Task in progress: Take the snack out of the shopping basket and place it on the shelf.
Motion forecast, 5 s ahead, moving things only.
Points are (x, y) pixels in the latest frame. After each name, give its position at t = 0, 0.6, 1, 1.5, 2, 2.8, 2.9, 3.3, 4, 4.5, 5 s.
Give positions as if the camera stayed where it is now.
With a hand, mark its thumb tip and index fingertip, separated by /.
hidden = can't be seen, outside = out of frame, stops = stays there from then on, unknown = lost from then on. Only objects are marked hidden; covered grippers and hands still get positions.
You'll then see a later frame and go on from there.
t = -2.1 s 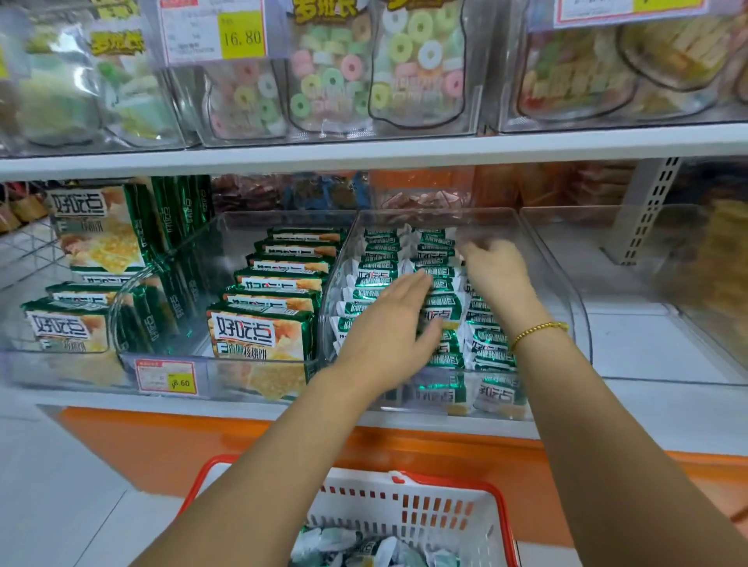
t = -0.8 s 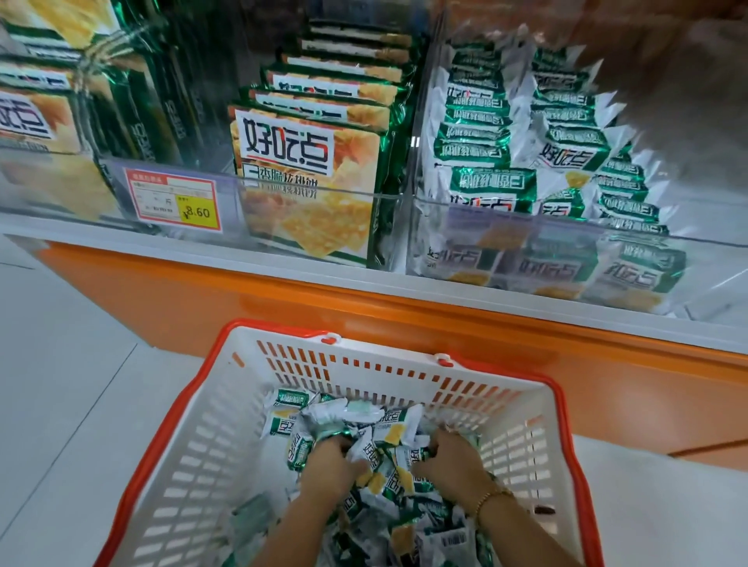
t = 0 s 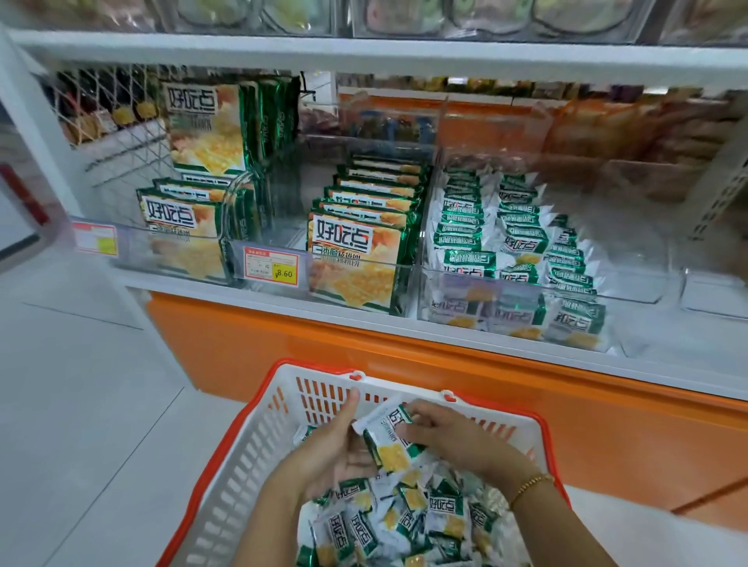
green and white snack packets: (392, 435) (527, 220) (537, 256) (522, 264) (526, 267) (526, 267) (526, 267) (526, 267) hidden hidden hidden
green and white snack packets: hidden hidden hidden hidden hidden (441, 516) (441, 509) (426, 458) (560, 286) (560, 260) (564, 260)
left hand: (368, 395)/(389, 421) (489, 261)/(470, 239) (486, 279)/(489, 225) (479, 306)/(480, 241) (379, 419)/(366, 440) (342, 530)/(327, 515) (352, 507)/(330, 494) (410, 439)/(409, 437) (606, 294)/(547, 250) (515, 257)/(505, 237) (510, 253)/(507, 238)
right hand: (391, 423)/(392, 424) (513, 242)/(498, 214) (537, 277)/(517, 223) (508, 282)/(519, 222) (427, 427)/(454, 442) (443, 525)/(448, 503) (444, 516)/(446, 499) (431, 458)/(428, 437) (565, 290)/(539, 256) (571, 269)/(541, 215) (568, 268)/(555, 238)

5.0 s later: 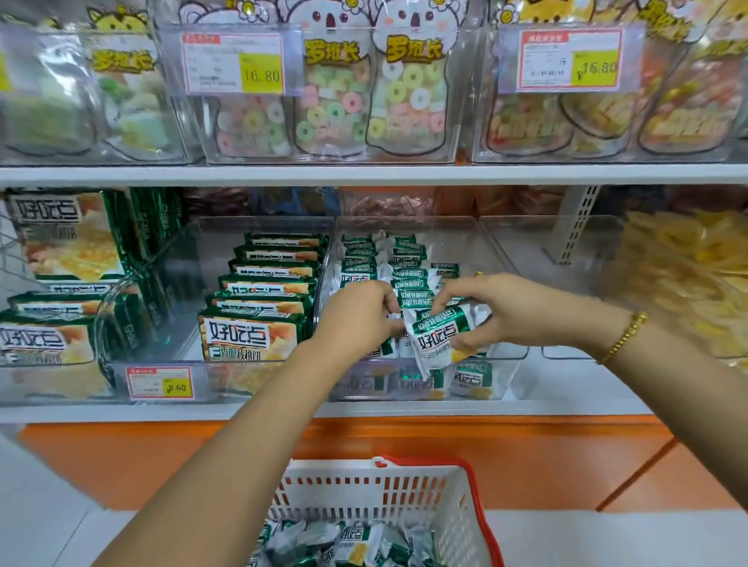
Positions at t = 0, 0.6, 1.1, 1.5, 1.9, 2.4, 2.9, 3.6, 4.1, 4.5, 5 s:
green and white snack packets: (442, 337) (472, 283) (446, 247) (442, 249) (442, 248) (445, 255) (445, 255) (445, 255) (445, 255) (445, 255) hidden
green and white snack packets: hidden hidden hidden hidden hidden hidden outside (400, 522) (416, 481) (443, 443) (473, 264)
left hand: (402, 326)/(396, 313) (423, 306)/(431, 299) (435, 340)/(442, 290) (455, 341)/(479, 311) (424, 329)/(474, 302) (410, 432)/(404, 441) outside (381, 558)/(379, 557) (420, 520)/(420, 480) (438, 445)/(454, 435) (443, 295)/(414, 264)
right hand: (445, 345)/(430, 318) (482, 295)/(477, 283) (446, 251)/(449, 229) (455, 237)/(450, 229) (449, 244)/(451, 242) (434, 412)/(462, 433) outside (398, 519)/(409, 482) (420, 501)/(415, 475) (451, 437)/(440, 419) (464, 274)/(470, 260)

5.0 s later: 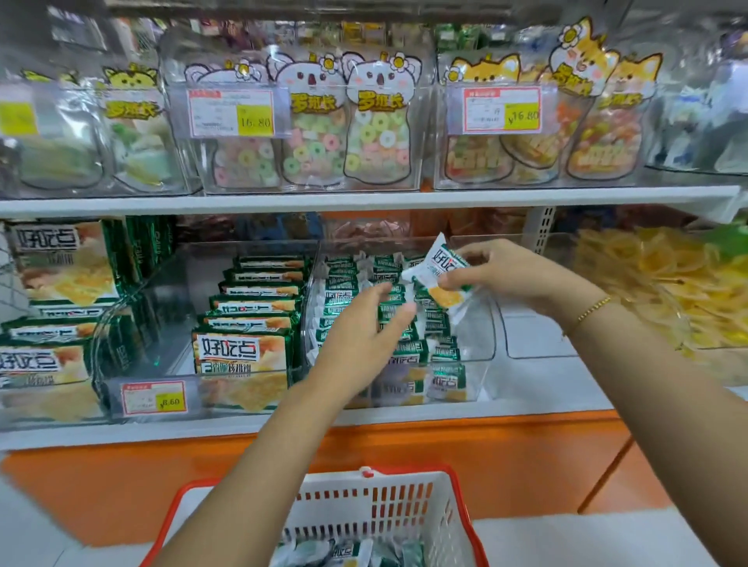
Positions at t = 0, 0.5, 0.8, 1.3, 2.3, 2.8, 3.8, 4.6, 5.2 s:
green and white snack packets: (442, 277) (415, 268) (422, 269) (413, 273) (430, 284) (430, 284) (430, 284) hidden hidden
green and white snack packets: hidden hidden hidden hidden outside outside (392, 519) (419, 289) (424, 290)
left hand: (415, 304)/(391, 279) (399, 324)/(390, 296) (396, 331)/(389, 320) (393, 333)/(391, 305) outside outside (383, 478)/(383, 483) (417, 301)/(393, 273) (396, 334)/(379, 301)
right hand: (434, 285)/(440, 274) (412, 282)/(421, 267) (427, 287)/(410, 257) (427, 289)/(419, 250) outside outside (433, 543)/(420, 535) (417, 322)/(412, 284) (441, 304)/(423, 277)

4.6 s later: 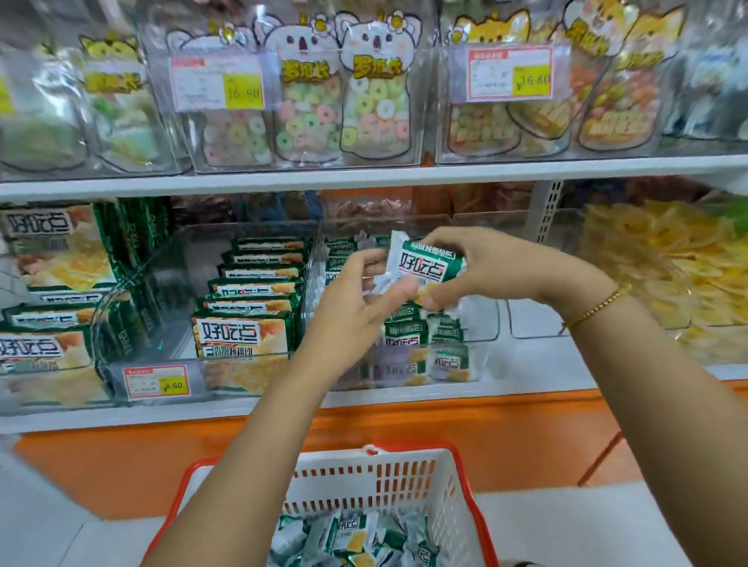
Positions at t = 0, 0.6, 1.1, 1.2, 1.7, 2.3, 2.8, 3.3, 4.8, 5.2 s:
green and white snack packets: (421, 269) (426, 270) (435, 274) (425, 271) (423, 272) (443, 288) (443, 288) (443, 288) hidden hidden
green and white snack packets: hidden hidden hidden hidden hidden hidden outside (388, 548) (397, 354) (458, 256)
left hand: (418, 282)/(394, 253) (398, 315)/(380, 281) (397, 314)/(379, 279) (397, 314)/(379, 279) (393, 325)/(380, 287) outside outside (346, 565)/(332, 526) (398, 379)/(365, 301) (396, 351)/(378, 300)
right hand: (418, 303)/(413, 264) (444, 284)/(425, 257) (431, 276)/(420, 233) (430, 277)/(419, 240) (429, 286)/(414, 244) outside outside/(392, 561) (395, 558)/(396, 539) (390, 384)/(389, 338) (451, 277)/(470, 247)

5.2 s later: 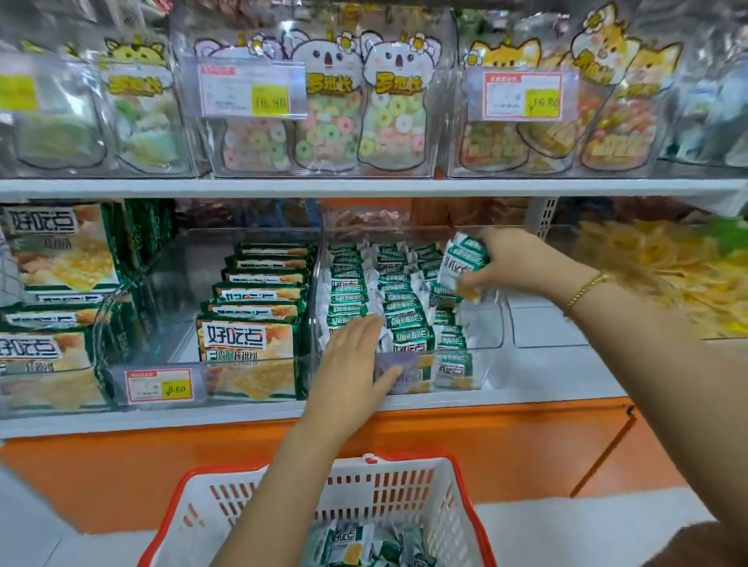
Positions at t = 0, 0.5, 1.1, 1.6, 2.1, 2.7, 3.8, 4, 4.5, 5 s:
green and white snack packets: (463, 265) (443, 297) (444, 310) (449, 309) (449, 309) (449, 309) (449, 309) hidden hidden hidden
green and white snack packets: hidden hidden hidden hidden (380, 548) (376, 542) (413, 451) (419, 388) (468, 299) (455, 321)
left hand: (403, 357)/(385, 306) (399, 359)/(384, 309) (392, 367)/(381, 311) (320, 514)/(294, 545) outside (346, 553)/(347, 563) (414, 439)/(407, 431) (431, 389)/(405, 350) (439, 333)/(412, 286) (438, 325)/(415, 284)
right hand: (456, 286)/(473, 257) (445, 315)/(436, 274) (451, 311)/(435, 267) (371, 466)/(393, 471) (376, 563)/(380, 528) (386, 537)/(396, 545) (424, 474)/(420, 379) (417, 415)/(389, 329) (462, 322)/(471, 282) (455, 326)/(441, 286)

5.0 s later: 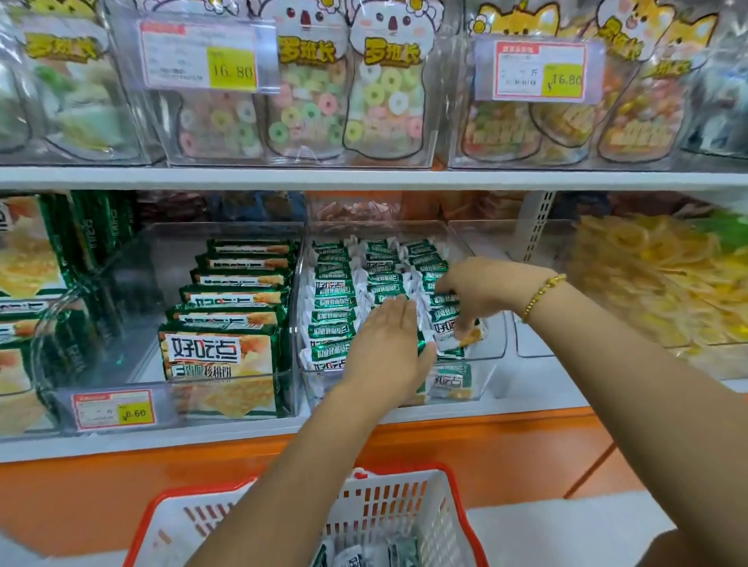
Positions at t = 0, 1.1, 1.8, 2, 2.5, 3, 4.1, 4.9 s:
green and white snack packet: hidden outside outside (346, 561) (403, 469) (465, 317) (460, 341) (459, 342)
green and white snack packet: hidden outside outside (297, 555) (319, 496) (354, 352) (405, 342) (487, 285)
left hand: (435, 334)/(410, 287) outside/(293, 559) outside/(302, 537) (300, 556)/(291, 545) (334, 484)/(336, 470) (361, 337)/(334, 324) (411, 331)/(394, 321) (447, 336)/(433, 315)
right hand: (454, 333)/(437, 288) (372, 560)/(373, 554) outside outside (404, 512)/(403, 494) (478, 332)/(475, 299) (450, 324)/(429, 284) (484, 286)/(481, 271)

